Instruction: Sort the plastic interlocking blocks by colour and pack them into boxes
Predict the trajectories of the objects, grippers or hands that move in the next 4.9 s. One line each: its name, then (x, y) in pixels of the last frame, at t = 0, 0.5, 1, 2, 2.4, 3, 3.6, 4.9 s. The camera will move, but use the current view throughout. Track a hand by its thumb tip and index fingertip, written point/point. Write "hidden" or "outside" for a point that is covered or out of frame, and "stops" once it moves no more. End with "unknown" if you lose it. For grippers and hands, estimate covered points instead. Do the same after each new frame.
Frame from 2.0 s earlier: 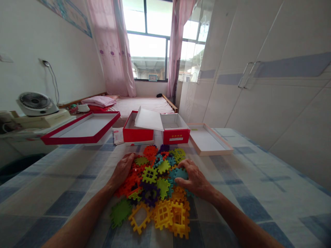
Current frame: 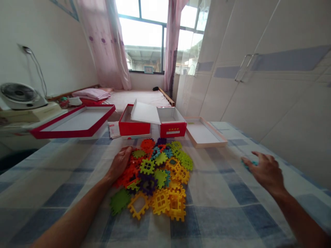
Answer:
small stack of teal blocks: hidden (168, 164) (171, 156) (163, 161) (162, 161) (156, 155) (225, 150) (242, 158)
right hand: (240, 156)/(246, 154) (167, 178)/(166, 175) (172, 154)/(172, 148) (163, 158)/(163, 152) (163, 161)/(163, 156) (163, 154)/(160, 151) (226, 145)/(224, 143) (168, 157)/(162, 160)

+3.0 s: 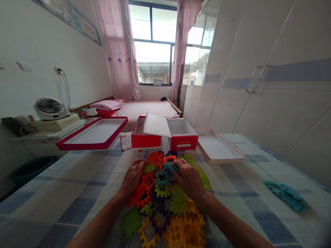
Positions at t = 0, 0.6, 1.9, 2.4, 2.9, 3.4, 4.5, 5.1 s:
small stack of teal blocks: (168, 172) (245, 169) (266, 180) stops
teal interlocking block: hidden hidden (165, 171) (165, 172) (228, 162) hidden (247, 172) (247, 172)
right hand: (176, 171)/(172, 168) (245, 164)/(242, 160) (181, 174)/(174, 178) (167, 174)/(168, 172) (229, 164)/(230, 166) (227, 166)/(223, 163) (188, 163)/(185, 165) (189, 172)/(183, 158)

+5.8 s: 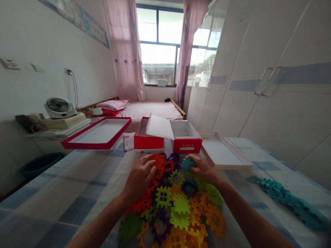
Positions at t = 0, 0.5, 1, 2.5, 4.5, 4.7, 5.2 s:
solid teal block: (187, 164) (206, 163) (255, 193) stops
lime green window blocks: (163, 197) (163, 197) (163, 197) (163, 197) (163, 197) (163, 197) (174, 197)
left hand: (155, 167)/(158, 162) (170, 172)/(171, 172) (152, 172)/(156, 166) (142, 172)/(145, 167) (127, 162)/(136, 162) (122, 162)/(132, 162) (135, 169)/(140, 170)
right hand: (193, 168)/(185, 162) (211, 167)/(203, 156) (272, 178)/(266, 169) (175, 162)/(176, 166) unknown

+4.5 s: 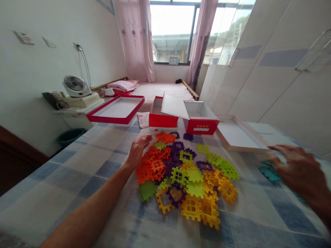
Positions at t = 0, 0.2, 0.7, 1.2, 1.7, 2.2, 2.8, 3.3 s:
bunch of lime green blocks: (223, 167) (223, 167) (223, 167) (224, 165) (214, 154) (222, 149) (211, 147) (217, 160)
lime green window blocks: (179, 176) (179, 176) (189, 169) stops
left hand: (146, 136)/(153, 137) (141, 136)/(148, 137) (153, 143)/(156, 145) stops

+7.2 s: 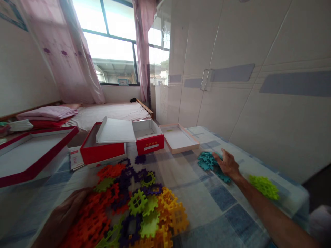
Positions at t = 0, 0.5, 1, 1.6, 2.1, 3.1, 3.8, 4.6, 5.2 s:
lime green window blocks: (138, 203) (138, 203) (137, 203) (154, 179) (155, 169) (152, 188) (145, 214) (166, 190) (202, 189)
right hand: (215, 156)/(222, 152) (199, 159)/(208, 149) (139, 208)/(139, 194) (151, 177)/(152, 171) (154, 170)/(155, 166) (153, 182)/(157, 183) (152, 200)/(156, 200) (171, 185)/(172, 183) unknown

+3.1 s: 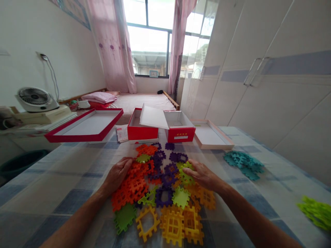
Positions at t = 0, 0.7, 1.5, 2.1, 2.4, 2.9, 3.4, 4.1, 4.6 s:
lime green window blocks: (185, 172) (185, 189) (208, 175) (247, 187) (268, 193) stops
solid lime green block: (181, 198) (181, 198) (181, 198) (181, 198) (181, 198) (171, 192) (159, 185) (150, 196) (131, 231)
lime green frame block: (148, 198) (148, 198) (148, 198) (148, 198) (148, 198) (148, 198) (148, 198) (145, 198) (124, 228)
right hand: (184, 168)/(186, 170) (188, 181)/(189, 183) (206, 174)/(206, 173) unknown

